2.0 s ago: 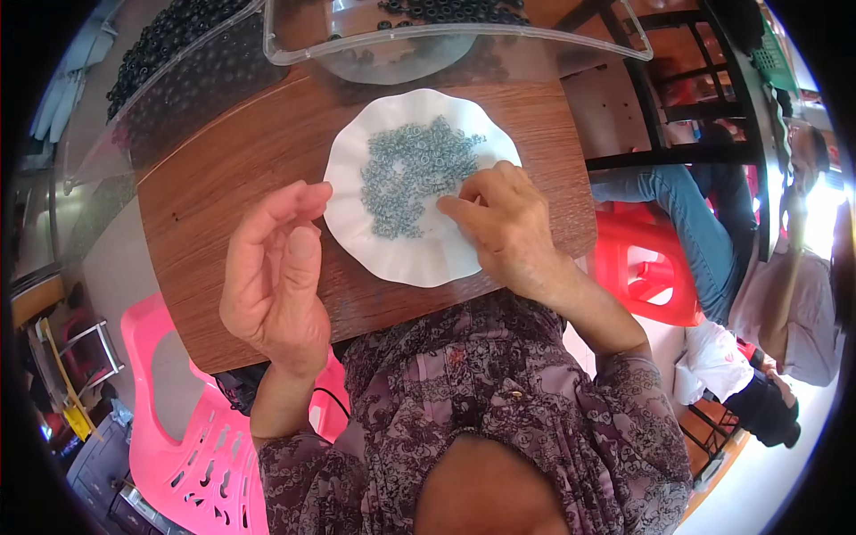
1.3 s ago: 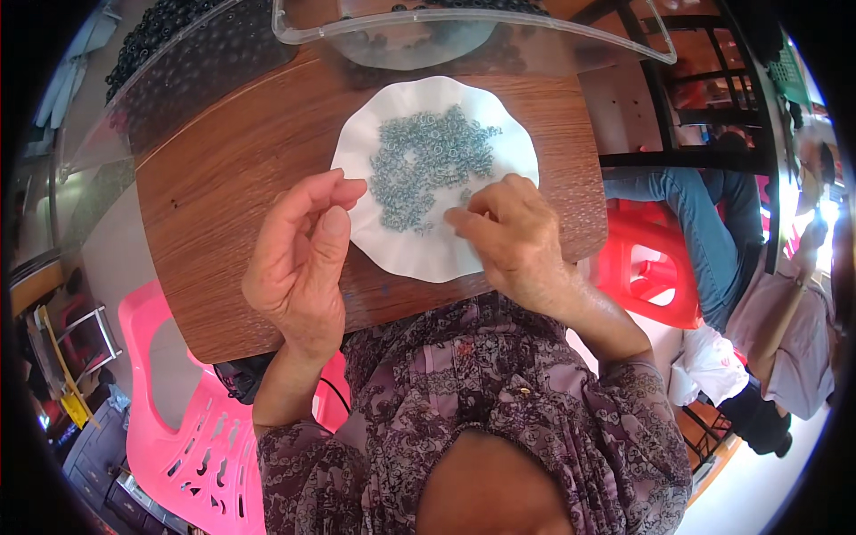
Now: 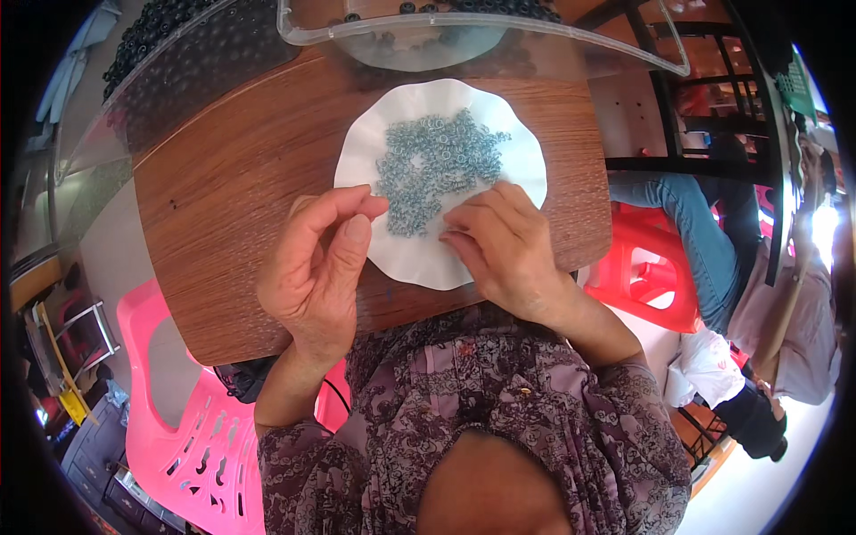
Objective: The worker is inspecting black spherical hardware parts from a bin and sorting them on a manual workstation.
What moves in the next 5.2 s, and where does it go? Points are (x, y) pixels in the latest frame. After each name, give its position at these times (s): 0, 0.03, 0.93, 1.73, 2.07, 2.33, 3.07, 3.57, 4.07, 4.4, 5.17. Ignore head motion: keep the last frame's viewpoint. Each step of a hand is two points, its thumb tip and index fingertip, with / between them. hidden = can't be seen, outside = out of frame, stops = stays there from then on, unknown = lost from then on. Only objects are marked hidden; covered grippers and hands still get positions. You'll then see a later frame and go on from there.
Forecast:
tiny metal spring: hidden hidden (466, 224) hidden hidden hidden hidden hidden hidden hidden (514, 246)
left hand: (360, 217)/(359, 187) (364, 219)/(361, 188) (457, 218)/(448, 179) (440, 212)/(440, 184) (450, 229)/(461, 202) (386, 137)/(397, 97) outside/(353, 0) (357, 30)/(357, 25) (348, 47)/(358, 42) outside (423, 168)/(459, 157)
right hand: (455, 237)/(455, 222) (459, 237)/(461, 221) (475, 236)/(490, 214) (481, 237)/(480, 204) (498, 219)/(498, 204) (499, 216)/(501, 202) (521, 196)/(531, 182) (513, 205)/(521, 191) (509, 206)/(518, 191) (524, 213)/(535, 197) (519, 251)/(533, 236)

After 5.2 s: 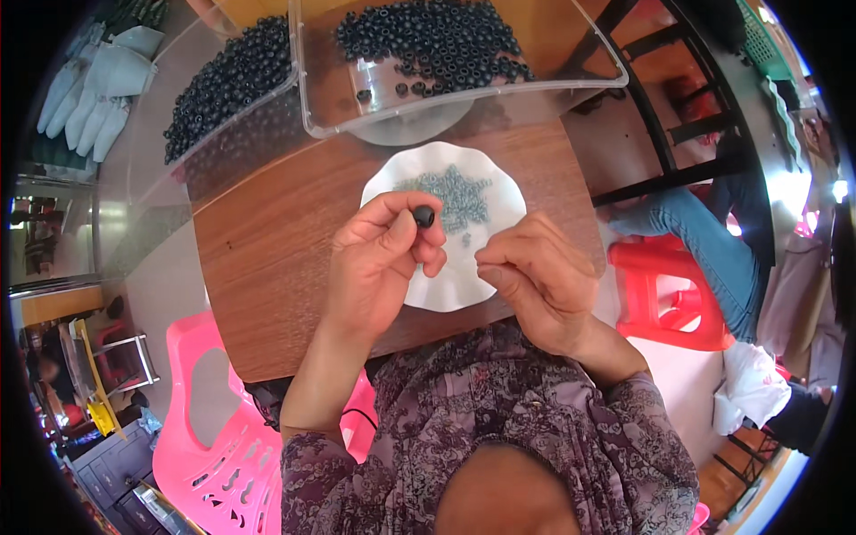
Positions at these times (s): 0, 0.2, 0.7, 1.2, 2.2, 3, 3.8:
black spherical shell: (423, 215) (435, 228) (456, 251) (462, 248) (469, 251) (462, 239) (466, 252)
small black plastic insert: hidden hidden hidden hidden hidden (395, 86) (479, 249)
left hand: (403, 212)/(432, 203) (414, 223)/(442, 218) (439, 244)/(463, 236) (448, 247)/(467, 233) (465, 254)/(478, 246) (457, 244)/(467, 233) (455, 255)/(467, 238)
right hand: (484, 268)/(489, 254) (482, 264)/(487, 250) (468, 264)/(476, 248) (478, 259)/(476, 239) (406, 91)/(397, 92) (410, 80)/(394, 74) (489, 256)/(480, 240)

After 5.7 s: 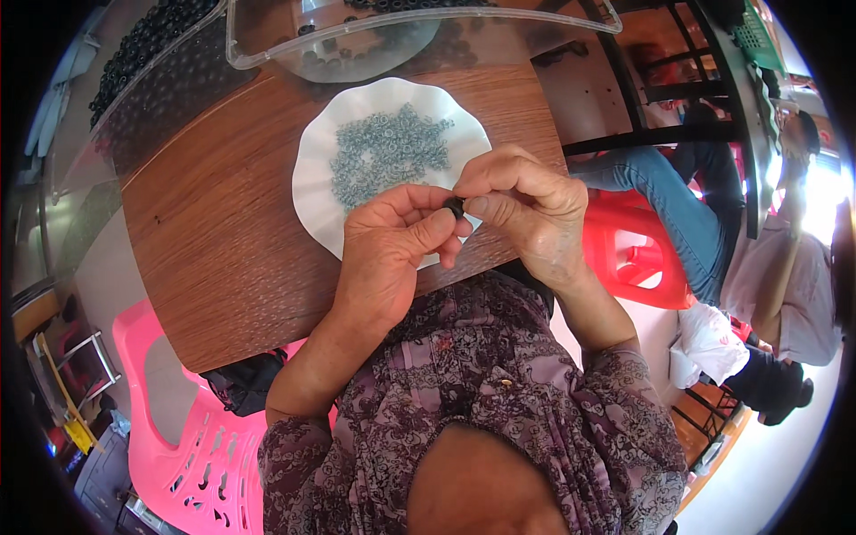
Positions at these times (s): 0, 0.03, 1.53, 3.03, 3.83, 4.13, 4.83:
black spherical shell: (452, 207) (453, 207) (445, 201) (439, 199) (442, 206) (434, 196) (120, 53)
left hand: (446, 210)/(454, 194) (446, 209)/(454, 194) (439, 203)/(440, 182) (426, 200)/(425, 180) (426, 203)/(419, 192) (413, 194)/(406, 164) (106, 75)/(94, 62)
right hand: (472, 201)/(466, 190) (472, 202)/(466, 190) (447, 216)/(450, 181) (436, 215)/(450, 170) (431, 224)/(450, 189) (423, 217)/(439, 177) (481, 183)/(473, 160)

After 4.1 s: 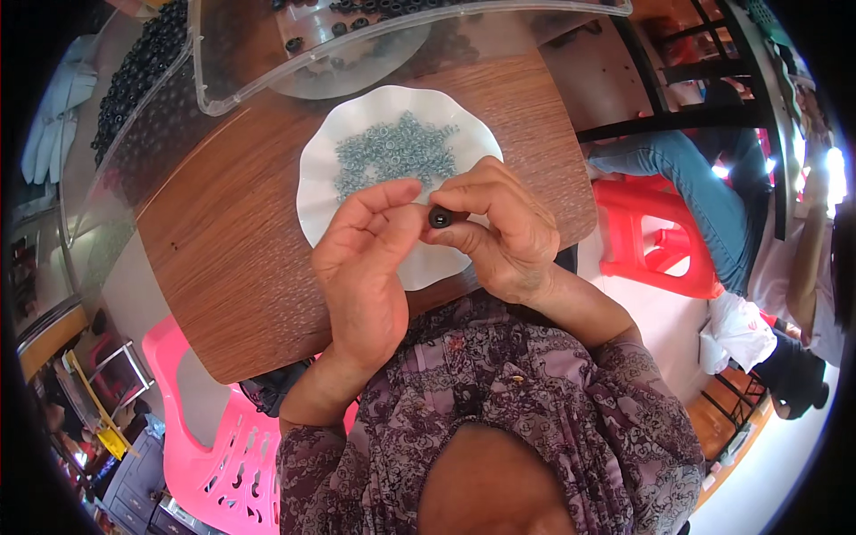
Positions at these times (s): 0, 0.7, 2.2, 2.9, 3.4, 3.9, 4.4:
black spherical shell: (440, 217) (102, 112) hidden hidden hidden hidden hidden
black spherical shell: hidden hidden hidden (384, 127) (416, 216) (422, 219) (427, 224)
left hand: (417, 218)/(409, 184) (92, 137)/(78, 126) (338, 46)/(343, 30) (374, 129)/(387, 100) (395, 220)/(403, 184) (398, 223)/(421, 196) (418, 234)/(427, 205)
right hand: (432, 237)/(443, 197) (491, 195)/(480, 174) unknown

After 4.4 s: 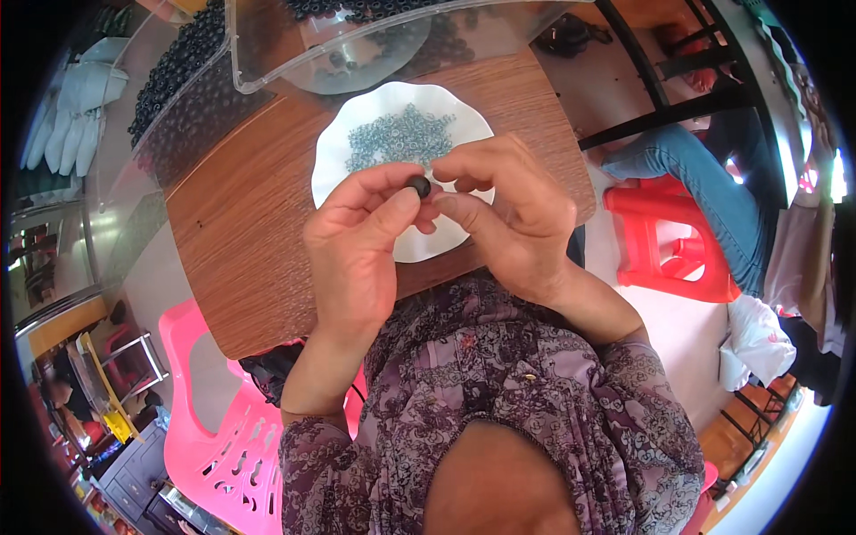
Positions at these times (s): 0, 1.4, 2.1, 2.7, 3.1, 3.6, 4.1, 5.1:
black spherical shell: (417, 186) (421, 184) (388, 194) (341, 199) (367, 198) (410, 195) (407, 183) (401, 158)
small black plastic insert: hidden hidden (390, 224) (345, 226) hidden hidden hidden hidden
left hand: (408, 193)/(419, 171) (420, 189)/(412, 168) (369, 195)/(396, 187) (327, 202)/(346, 189) (354, 202)/(367, 186) (399, 198)/(409, 182) (394, 186)/(414, 175) (380, 164)/(412, 145)
right hand: (447, 200)/(441, 166) (438, 195)/(437, 169) (431, 251)/(407, 233) (426, 206)/(417, 195) (432, 195)/(427, 186) (428, 197)/(425, 180) (429, 201)/(416, 174) (433, 210)/(416, 189)

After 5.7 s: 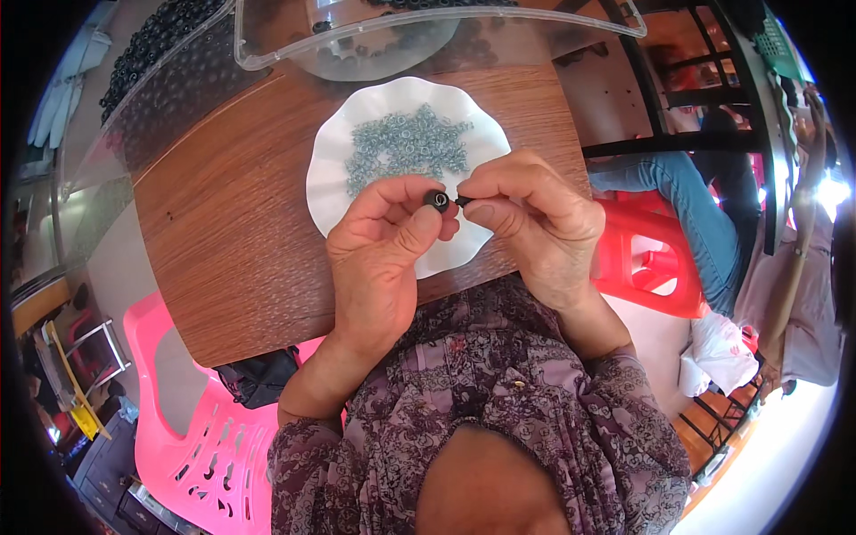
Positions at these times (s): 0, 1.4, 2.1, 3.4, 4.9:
black spherical shell: (436, 201) (461, 219) stops
small black plastic insert: (463, 201) (472, 215) hidden hidden hidden
left hand: (431, 210)/(433, 185) (447, 223)/(454, 206) stops
right hand: (470, 215)/(474, 190) (477, 222)/(468, 194) (466, 235)/(468, 197) (463, 236)/(467, 200) (464, 228)/(465, 200)

